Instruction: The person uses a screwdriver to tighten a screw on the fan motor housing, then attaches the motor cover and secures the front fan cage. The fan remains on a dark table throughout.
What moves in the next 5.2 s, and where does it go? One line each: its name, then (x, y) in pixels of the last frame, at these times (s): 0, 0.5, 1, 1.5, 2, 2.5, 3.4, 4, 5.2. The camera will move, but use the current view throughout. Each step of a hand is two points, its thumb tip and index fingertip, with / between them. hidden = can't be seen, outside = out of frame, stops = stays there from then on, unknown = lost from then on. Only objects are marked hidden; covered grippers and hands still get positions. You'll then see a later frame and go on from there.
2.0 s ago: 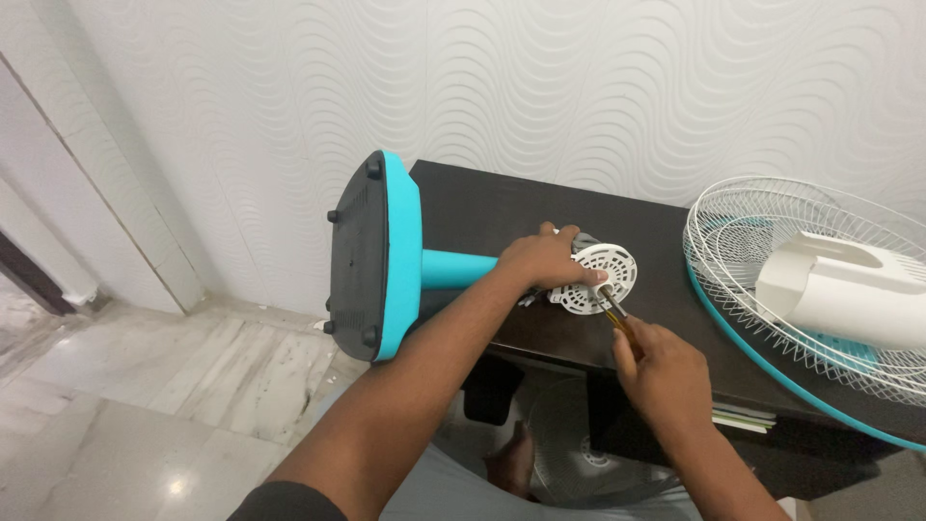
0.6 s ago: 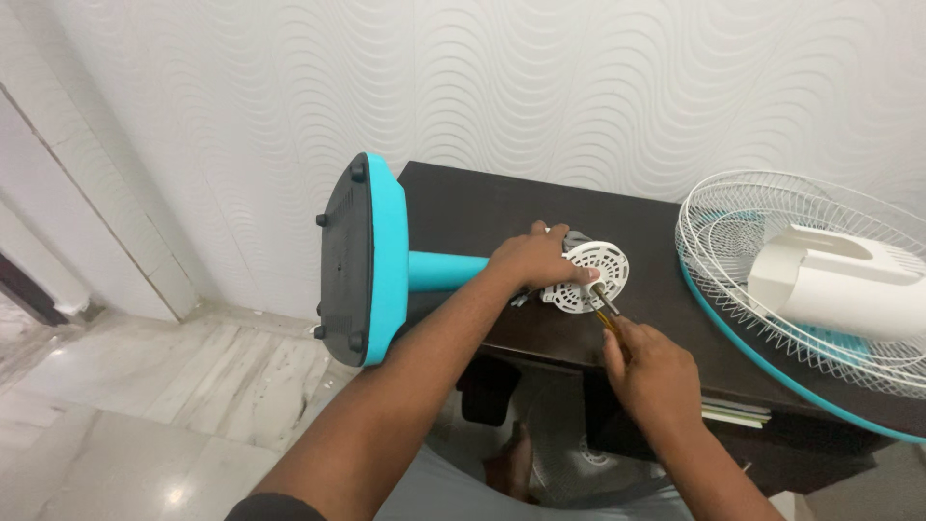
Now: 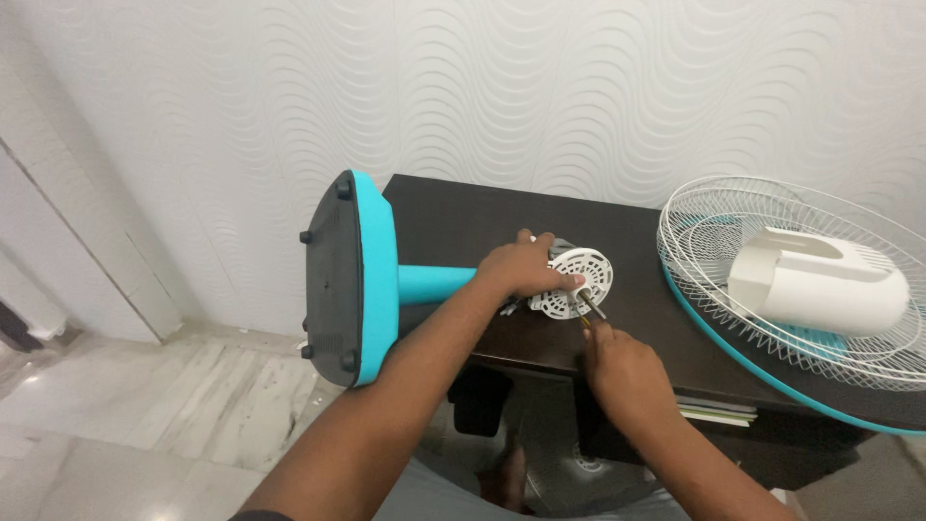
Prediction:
teal table fan body with motor: (428, 284) (429, 283) (428, 281) (424, 281) (424, 281) (423, 280) (410, 266) (405, 253) (421, 246)
yellow-handled screwdriver: (586, 321) (589, 323) (589, 323) (586, 323) (584, 323) (585, 327) (634, 291) (597, 288) (552, 296)
left hand: (578, 288)/(549, 238) (580, 289)/(548, 238) (579, 287)/(546, 236) (579, 287)/(548, 234) (579, 288)/(547, 235) (579, 290)/(548, 237) (577, 283)/(555, 227) (573, 282)/(557, 226) (348, 406)/(339, 399)
right hand: (590, 337)/(601, 341) (594, 325)/(592, 338) (601, 323)/(582, 326) (588, 337)/(604, 346) (589, 329)/(595, 347) (596, 327)/(582, 342) (623, 299)/(625, 311) (587, 294)/(585, 301) (547, 305)/(551, 334)

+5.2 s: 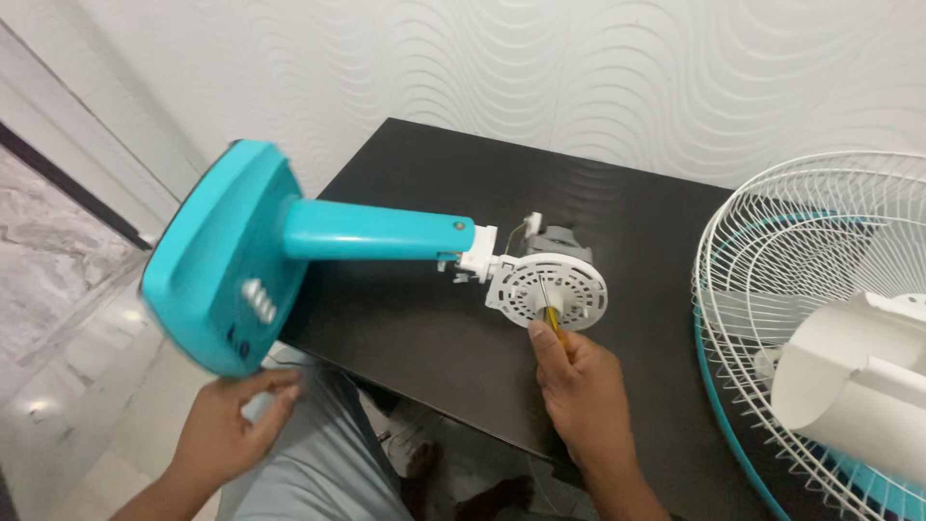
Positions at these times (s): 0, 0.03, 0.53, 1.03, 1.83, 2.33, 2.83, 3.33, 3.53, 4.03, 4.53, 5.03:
teal table fan body with motor: (354, 232) (363, 225) (377, 214) (377, 214) (349, 208) (380, 205) (388, 218) (389, 222) (390, 227) (391, 233) (370, 224) (369, 220)
yellow-handled screwdriver: (551, 316) (551, 316) (559, 313) (563, 314) (585, 356) (543, 365) (537, 375) (543, 396) (539, 396) (539, 374) (549, 381) (668, 354)
left hand: (290, 397)/(291, 383) (290, 383)/(291, 372) (265, 509)/outside (285, 498)/outside (517, 291)/(489, 200) (562, 290)/(515, 250) (564, 296)/(527, 257) (563, 303)/(532, 263) (565, 303)/(530, 266) (566, 305)/(532, 264) (556, 305)/(529, 263) (558, 301)/(511, 267)
right hand: (540, 327)/(536, 369) (537, 328)/(534, 367) (543, 321)/(535, 352) (548, 322)/(537, 350) (597, 381)/(594, 368) (566, 378)/(588, 378) (564, 381)/(584, 372) (563, 390)/(588, 380) (562, 387)/(585, 378) (561, 380)/(586, 357) (581, 391)/(593, 366) (653, 387)/(683, 340)

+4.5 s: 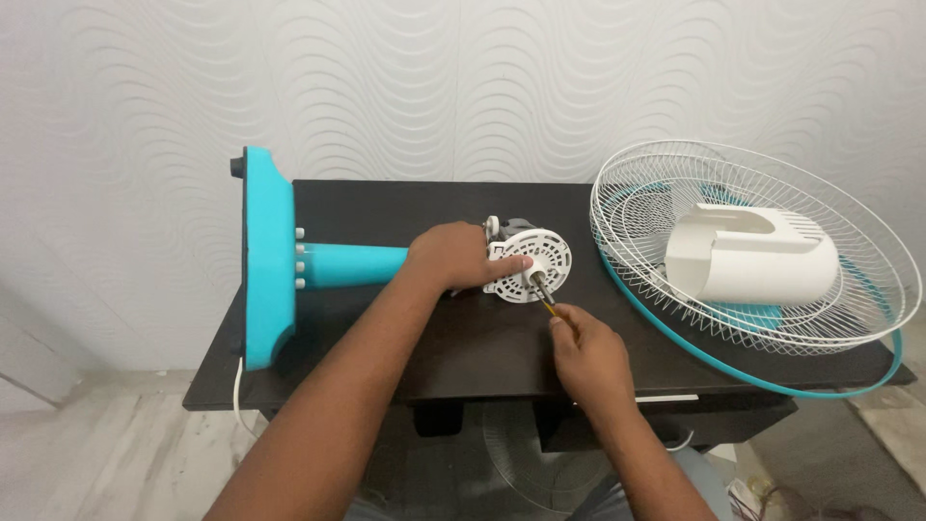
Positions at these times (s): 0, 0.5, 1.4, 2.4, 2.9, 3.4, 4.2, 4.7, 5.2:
teal table fan body with motor: (344, 265) (340, 262) (353, 266) (358, 259) (322, 257) (441, 252) (457, 240) (451, 243) (447, 297)
yellow-handled screwdriver: (553, 310) (605, 272) (596, 304) (616, 325) stops
white plastic motor cover: (752, 256) (752, 256) (752, 256) (752, 256) (730, 264) (737, 252) (736, 101) outside (602, 4)
left hand: (530, 268)/(487, 258) (527, 268)/(473, 266) (540, 293)/(519, 224) (549, 256)/(525, 224) (509, 180)/(502, 171) outside (310, 4)/(373, 30) (303, 11)/(318, 71) (637, 83)/outside
right hand: (563, 320)/(558, 308) (595, 309)/(599, 274) (581, 313)/(597, 292) (705, 296)/(724, 274) (735, 287)/(784, 206) (732, 299)/(790, 209) (759, 153)/(851, 63) outside outside

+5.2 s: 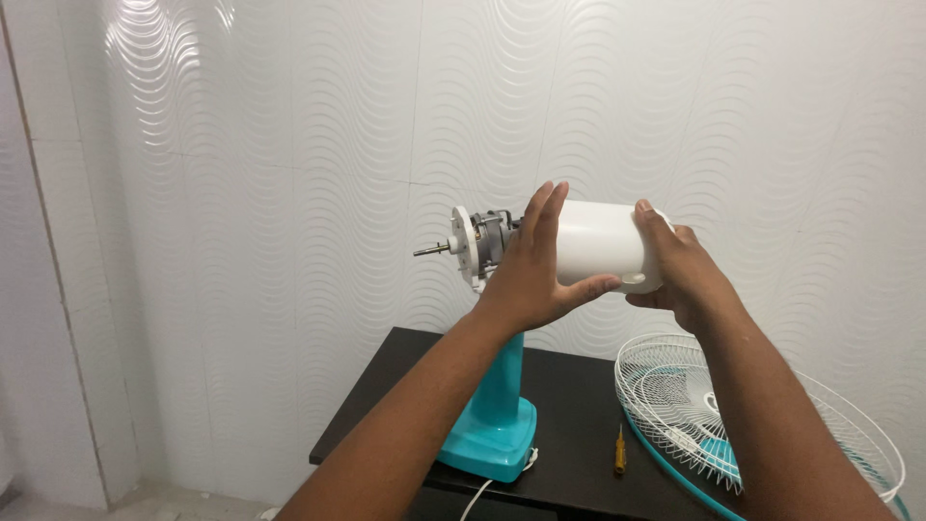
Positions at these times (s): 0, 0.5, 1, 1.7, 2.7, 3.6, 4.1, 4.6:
white plastic motor cover: (596, 246) (599, 227) (638, 221) (602, 230) (545, 232) (590, 253) (586, 261) (574, 259)
left hand: (610, 281)/(554, 184) (586, 228)/(531, 167) (506, 243)/(453, 189) (497, 283)/(446, 201) (495, 309)/(444, 205) (508, 287)/(512, 285) (525, 287)/(519, 283) (508, 280)/(510, 277)
right hand: (646, 204)/(651, 233) (641, 212)/(658, 201) (687, 193)/(683, 204) (650, 200)/(638, 217) (568, 208)/(589, 215) (626, 234)/(618, 235) (618, 237)/(611, 260) (603, 235)/(627, 256)

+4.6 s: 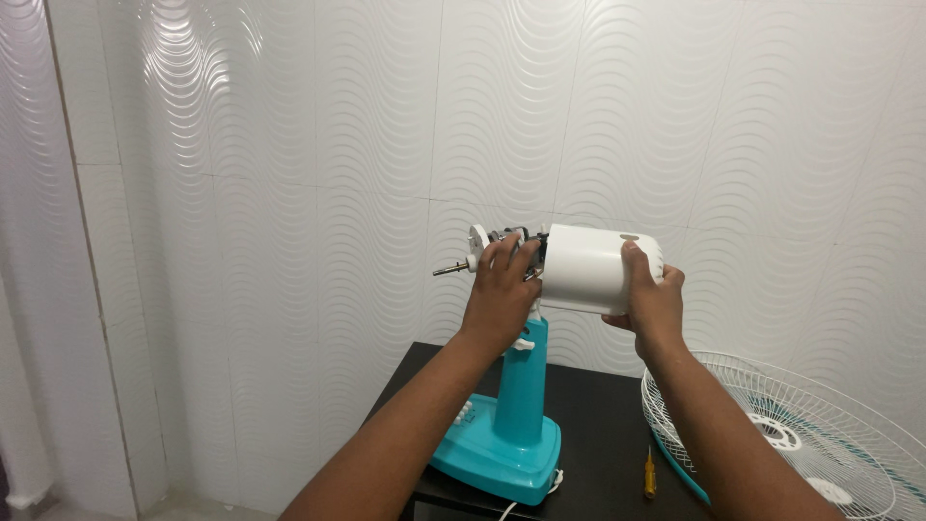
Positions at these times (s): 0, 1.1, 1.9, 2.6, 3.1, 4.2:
teal table fan body with motor: (521, 392) (517, 392) (522, 389) (524, 388) (522, 390) (549, 403)
white plastic motor cover: (600, 269) (572, 259) (533, 255) (535, 250) (530, 246) (539, 239)
left hand: (532, 291)/(534, 287) (499, 251)/(457, 222) (501, 221)/(474, 221) (527, 257)/(477, 225) (503, 247)/(486, 238) (529, 256)/(500, 244)
right hand: (630, 245)/(655, 266) (601, 231)/(602, 251) (562, 220)/(569, 244) (533, 241)/(579, 242) (528, 266)/(583, 267) (582, 271)/(579, 243)

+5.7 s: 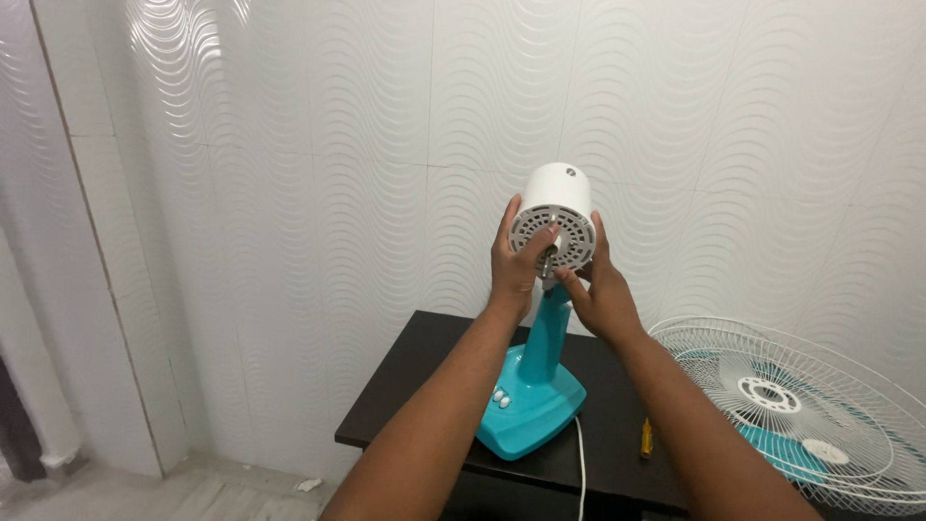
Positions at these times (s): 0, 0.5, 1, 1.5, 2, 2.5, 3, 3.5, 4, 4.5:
white plastic motor cover: (557, 194) (547, 202) (537, 201) (538, 210) (568, 203) (582, 211) (560, 203) (565, 197) stops
left hand: (552, 232)/(518, 201) (533, 224)/(519, 209) (535, 228)/(508, 223) (543, 223)/(506, 220) (563, 223)/(532, 199) (556, 227)/(542, 208) (550, 228)/(525, 205) (559, 213)/(544, 180) (558, 209)/(550, 182) (555, 208)/(556, 189)
right hand: (560, 271)/(601, 214) (557, 308)/(580, 263) (566, 303)/(572, 280) (544, 301)/(586, 254) (542, 291)/(562, 285) (543, 297)/(563, 290) (586, 264)/(640, 204) (575, 235)/(597, 191) (571, 236)/(593, 194) (575, 252)/(606, 200)

